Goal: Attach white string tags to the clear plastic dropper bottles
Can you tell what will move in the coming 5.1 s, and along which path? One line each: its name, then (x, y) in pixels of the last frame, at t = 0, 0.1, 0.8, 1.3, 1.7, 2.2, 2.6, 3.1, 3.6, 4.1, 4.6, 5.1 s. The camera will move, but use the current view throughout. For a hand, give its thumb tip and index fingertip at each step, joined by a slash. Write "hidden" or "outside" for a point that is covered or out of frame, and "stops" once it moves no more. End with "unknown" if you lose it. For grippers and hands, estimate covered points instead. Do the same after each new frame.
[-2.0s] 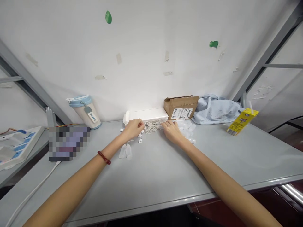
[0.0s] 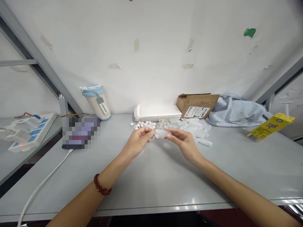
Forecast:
clear plastic dropper bottle: (161, 134) (161, 135) (161, 140) (160, 140) (163, 143) (161, 145) (150, 146) (145, 146) (144, 146) hidden hidden hidden
left hand: (154, 132)/(154, 136) (155, 132)/(155, 136) (160, 137)/(160, 138) (156, 138)/(159, 137) (162, 148)/(167, 140) (160, 148)/(165, 139) (151, 151)/(155, 138) (145, 150)/(149, 141) (146, 150)/(149, 142) (156, 139)/(157, 138) (159, 143)/(160, 139) (160, 141)/(161, 133)
right hand: (167, 136)/(165, 131) (166, 137)/(165, 133) (162, 146)/(159, 131) (161, 146)/(158, 133) (162, 143)/(159, 134) (160, 146)/(156, 137) (160, 146)/(155, 142) (161, 147)/(157, 147) (161, 147)/(157, 147) (173, 131)/(169, 132) (182, 126)/(178, 126) (194, 127)/(185, 124)

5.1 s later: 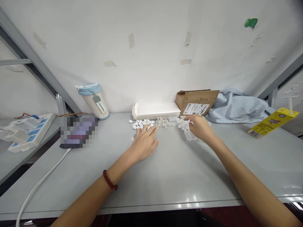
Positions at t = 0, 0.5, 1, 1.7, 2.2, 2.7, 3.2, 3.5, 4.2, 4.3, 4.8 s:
clear plastic dropper bottle: hidden (189, 126) (186, 126) (169, 126) (159, 133) (159, 134) (159, 135) (160, 136) (159, 137) (158, 138) (156, 140)
left hand: (158, 139)/(159, 130) (153, 134)/(152, 118) (152, 136)/(156, 125) (151, 132)/(155, 131) (151, 133)/(153, 131) (152, 136)/(158, 131) (154, 140)/(162, 131) (154, 142)/(164, 132) (161, 146)/(162, 132) (160, 145)/(161, 132) (156, 144)/(160, 134)
right hand: (193, 124)/(183, 121) (195, 128)/(185, 124) (191, 129)/(183, 125) (170, 130)/(171, 126) (163, 138)/(164, 134) (160, 140)/(160, 137) (160, 141)/(157, 129) (161, 140)/(157, 131) (159, 140)/(157, 134) (158, 141)/(155, 135) (157, 142)/(155, 137)

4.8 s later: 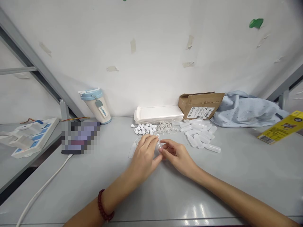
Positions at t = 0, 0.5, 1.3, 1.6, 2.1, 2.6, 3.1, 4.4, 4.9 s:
clear plastic dropper bottle: (159, 146) (147, 147) (149, 149) stops
left hand: (159, 150)/(162, 140) (151, 152)/(150, 141) (133, 159)/(131, 140) (138, 161)/(135, 140) (137, 156)/(136, 142) (138, 156)/(135, 141) (139, 156)/(135, 140) (162, 136)/(162, 138) (150, 124)/(149, 127)
right hand: (160, 149)/(157, 143) (162, 149)/(159, 144) (155, 162)/(149, 149) (155, 164)/(149, 150) (154, 163)/(148, 150) (154, 162)/(148, 150) (155, 162)/(148, 150) (186, 131)/(187, 131) (189, 139)/(188, 135)

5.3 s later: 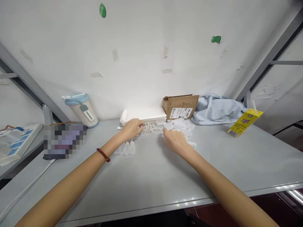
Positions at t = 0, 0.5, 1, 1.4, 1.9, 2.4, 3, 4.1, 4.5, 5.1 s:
clear plastic dropper bottle: hidden (163, 130) (162, 129) (154, 138) (146, 145) (146, 145) (145, 143) (143, 142) (138, 146) (134, 148)
left hand: (142, 127)/(144, 127) (155, 127)/(156, 129) (148, 111)/(149, 112) (143, 134)/(142, 138) (140, 141)/(139, 146) (142, 141)/(142, 143) (144, 141)/(145, 142) (143, 147)/(146, 137) (138, 150)/(140, 140) (134, 153)/(138, 143)
right hand: (170, 138)/(166, 136) (166, 132)/(166, 130) (161, 130)/(163, 128) (152, 140)/(152, 136) (147, 149)/(145, 146) (146, 148)/(144, 144) (147, 147)/(141, 139) (143, 143)/(141, 138) (143, 152)/(139, 142) (142, 158)/(136, 146)

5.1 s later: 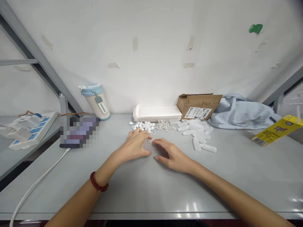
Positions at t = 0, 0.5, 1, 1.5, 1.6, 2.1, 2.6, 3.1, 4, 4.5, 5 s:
left hand: (149, 151)/(153, 141) (144, 146)/(144, 133) (134, 156)/(138, 138) (135, 153)/(138, 139) (136, 153)/(138, 139) (144, 154)/(139, 138) (141, 154)/(138, 136) (134, 152)/(138, 136) (139, 134)/(137, 127) (154, 127)/(157, 129) (172, 131)/(171, 133)
right hand: (157, 158)/(151, 144) (157, 158)/(150, 144) (158, 161)/(151, 156) (157, 162)/(149, 154) (157, 162)/(148, 153) (157, 161)/(147, 152) (157, 162)/(148, 151) (157, 162)/(148, 151) (162, 146)/(157, 144) (181, 127)/(175, 127) (184, 129)/(179, 128)

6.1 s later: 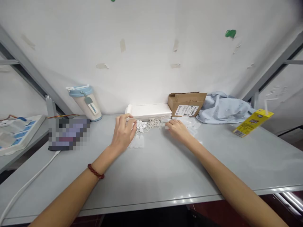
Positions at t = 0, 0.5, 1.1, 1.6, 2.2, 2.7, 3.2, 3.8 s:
clear plastic dropper bottle: (166, 127) (155, 135) (154, 137) (152, 136) (153, 137) stops
left hand: (135, 124)/(137, 123) (143, 130)/(145, 131) (144, 131)/(146, 133) (148, 135)/(151, 135) (149, 135)/(151, 136) (150, 136)/(152, 135) (151, 137)/(152, 136) (151, 137)/(151, 137)
right hand: (170, 128)/(167, 128) (154, 135)/(153, 132) (153, 136)/(152, 131) (153, 136)/(151, 134) (152, 137)/(151, 135) (152, 138)/(150, 135) (153, 140)/(152, 139) (153, 140)/(151, 140)

